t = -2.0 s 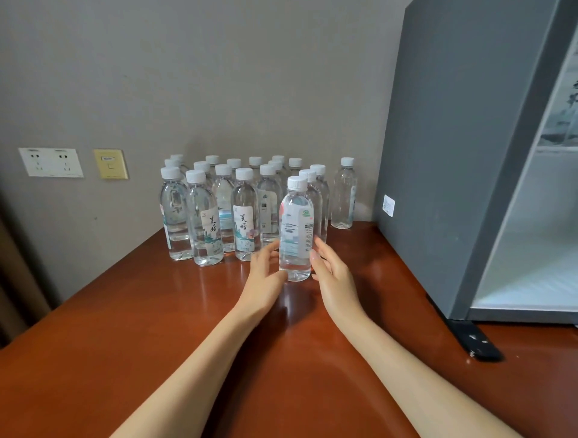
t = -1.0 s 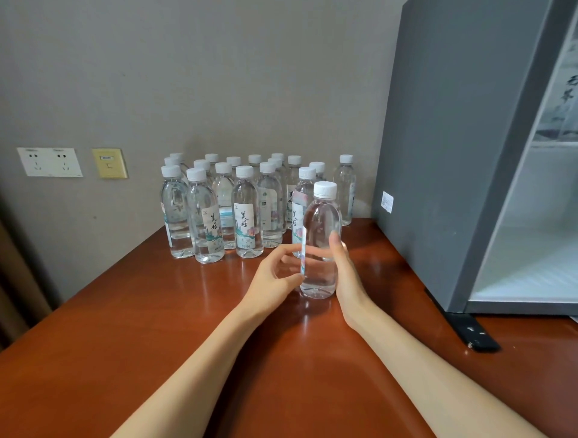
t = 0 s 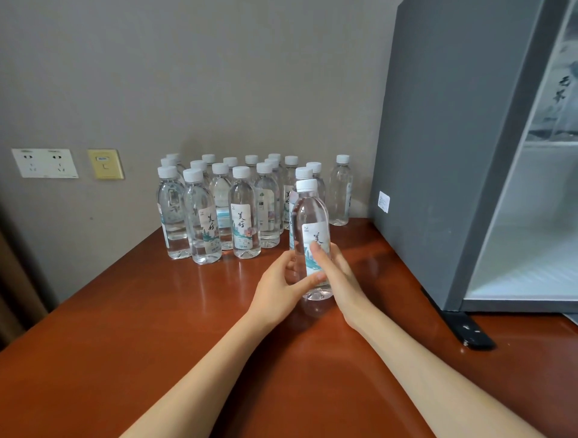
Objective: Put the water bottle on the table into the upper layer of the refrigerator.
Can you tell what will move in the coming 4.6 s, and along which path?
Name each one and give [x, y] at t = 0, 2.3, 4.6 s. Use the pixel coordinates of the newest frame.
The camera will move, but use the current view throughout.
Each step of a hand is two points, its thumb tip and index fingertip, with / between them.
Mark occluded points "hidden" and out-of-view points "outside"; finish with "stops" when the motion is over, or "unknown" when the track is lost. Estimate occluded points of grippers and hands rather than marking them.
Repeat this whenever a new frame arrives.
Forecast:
clear water bottle with white cap: [312, 240] [510, 230] hidden
left hand: [325, 273]/[315, 260] [471, 286]/[431, 239] [471, 290]/[428, 241]
right hand: [309, 244]/[314, 238] [505, 245]/[525, 228] [449, 211]/[449, 205]

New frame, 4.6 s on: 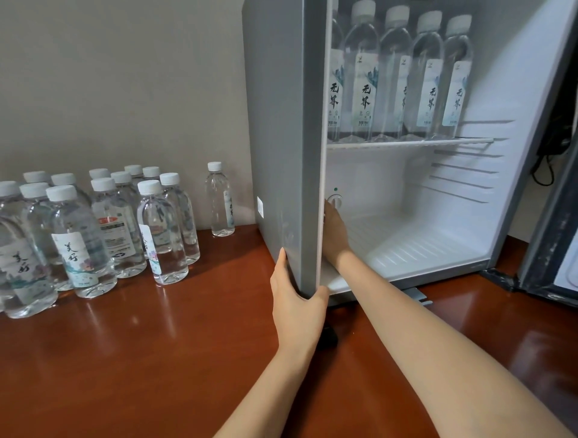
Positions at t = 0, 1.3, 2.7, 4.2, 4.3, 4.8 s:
clear water bottle with white cap: [162, 233] [162, 233] [143, 249] [198, 260] [233, 258] [395, 238]
left hand: [322, 288]/[285, 246] [89, 346]/[92, 314] [123, 307]/[92, 278] [177, 341]/[177, 305] [193, 335]/[199, 303] [336, 290]/[286, 247]
right hand: [307, 211]/[313, 204] [160, 288]/[155, 298] [124, 288]/[148, 263] [161, 312]/[198, 272] [197, 311]/[229, 270] [353, 272]/[376, 251]

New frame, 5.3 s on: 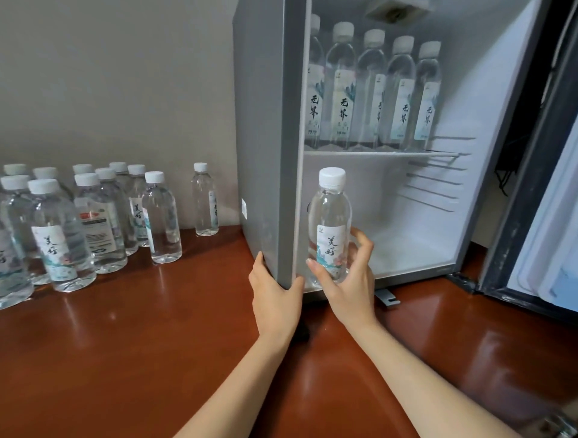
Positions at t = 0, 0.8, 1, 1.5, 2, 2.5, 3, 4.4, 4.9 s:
clear water bottle with white cap: [330, 228] [335, 217] [328, 207] [315, 194] stops
left hand: [298, 276]/[261, 250] [299, 277]/[260, 251] [300, 277]/[261, 251] [299, 277]/[262, 250] [298, 277]/[262, 250] [300, 278]/[262, 253] [285, 301]/[270, 274] [29, 335]/[24, 311] [70, 290]/[32, 268]
right hand: [307, 260]/[345, 229] [321, 249]/[347, 228] [315, 238]/[341, 219] [304, 223]/[325, 208] [304, 225]/[327, 203] [310, 229]/[342, 216] [309, 256]/[307, 248] [80, 305]/[77, 311] [77, 287]/[78, 290]

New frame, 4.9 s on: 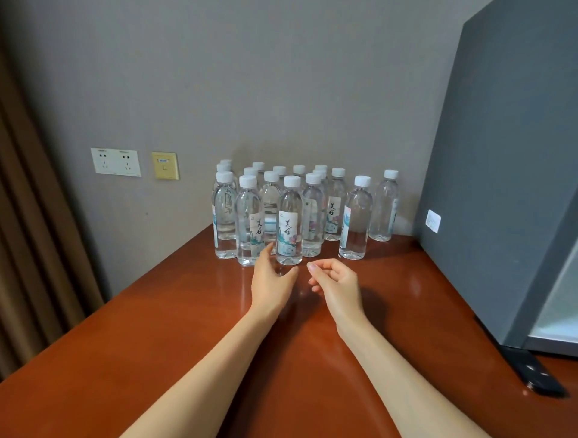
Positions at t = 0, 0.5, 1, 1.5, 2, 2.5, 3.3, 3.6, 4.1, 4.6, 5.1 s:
clear water bottle with white cap: [290, 221] [293, 221] [298, 223] [310, 229] [332, 243] [336, 248] [349, 256] [370, 267] outside outside outside
left hand: [303, 267]/[275, 243] [304, 259]/[276, 231] [310, 259]/[281, 231] [316, 264]/[300, 240] [330, 286]/[329, 255] [333, 290]/[318, 269] [349, 297]/[342, 273] [356, 292]/[357, 289] [577, 388]/[561, 371] outside outside
right hand: [311, 266]/[309, 268] [309, 266]/[308, 269] [307, 268]/[307, 272] [320, 262]/[319, 263] [323, 254]/[343, 236] [326, 252]/[329, 250] [353, 251]/[341, 251] [377, 263]/[360, 276] outside/[567, 344] outside outside

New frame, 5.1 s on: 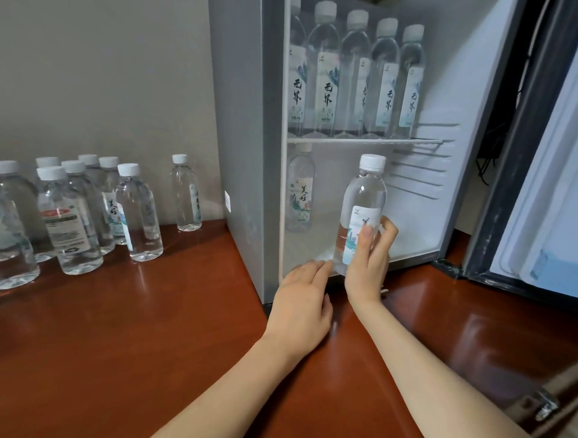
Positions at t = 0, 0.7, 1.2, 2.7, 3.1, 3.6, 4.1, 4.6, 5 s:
clear water bottle with white cap: [360, 217] [349, 214] [338, 198] [325, 186] stops
left hand: [319, 297]/[328, 263] [313, 306]/[324, 273] [315, 307]/[324, 273] [314, 309]/[325, 273] [315, 308]/[326, 273] [296, 307]/[311, 279] [126, 335]/[143, 309] [57, 331]/[74, 307] [75, 298]/[89, 280]
right hand: [369, 226]/[370, 220] [338, 235]/[368, 211] [328, 216]/[351, 199] [319, 201]/[338, 192] [321, 205]/[349, 198] [330, 233]/[328, 228] [185, 285]/[175, 299] [127, 270]/[123, 285] [109, 258]/[145, 232]

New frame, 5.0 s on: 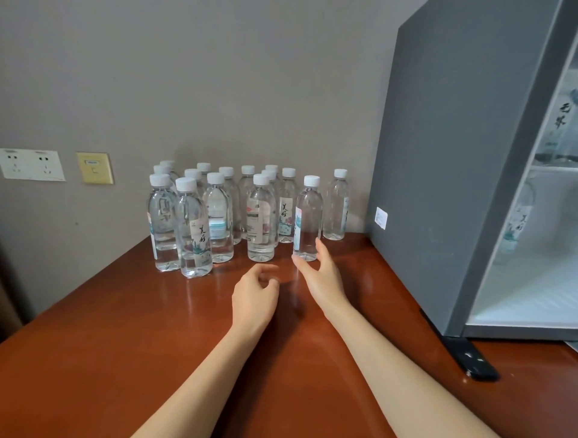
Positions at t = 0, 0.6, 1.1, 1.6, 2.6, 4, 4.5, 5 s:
clear water bottle with white cap: [261, 219] [261, 219] [261, 219] [260, 217] [281, 234] [312, 259] [323, 263] [376, 283]
left hand: [271, 282]/[282, 270] [272, 273]/[283, 262] [270, 272]/[280, 258] [259, 260]/[247, 232] [278, 263]/[270, 248] [319, 303]/[302, 264] [328, 323]/[314, 261] [370, 348]/[366, 274]
right hand: [293, 254]/[315, 236] [291, 234]/[325, 225] [298, 230]/[328, 223] [267, 234]/[272, 215] [278, 221]/[272, 227] [283, 275]/[302, 262] [301, 279]/[317, 271] [354, 301]/[366, 288]

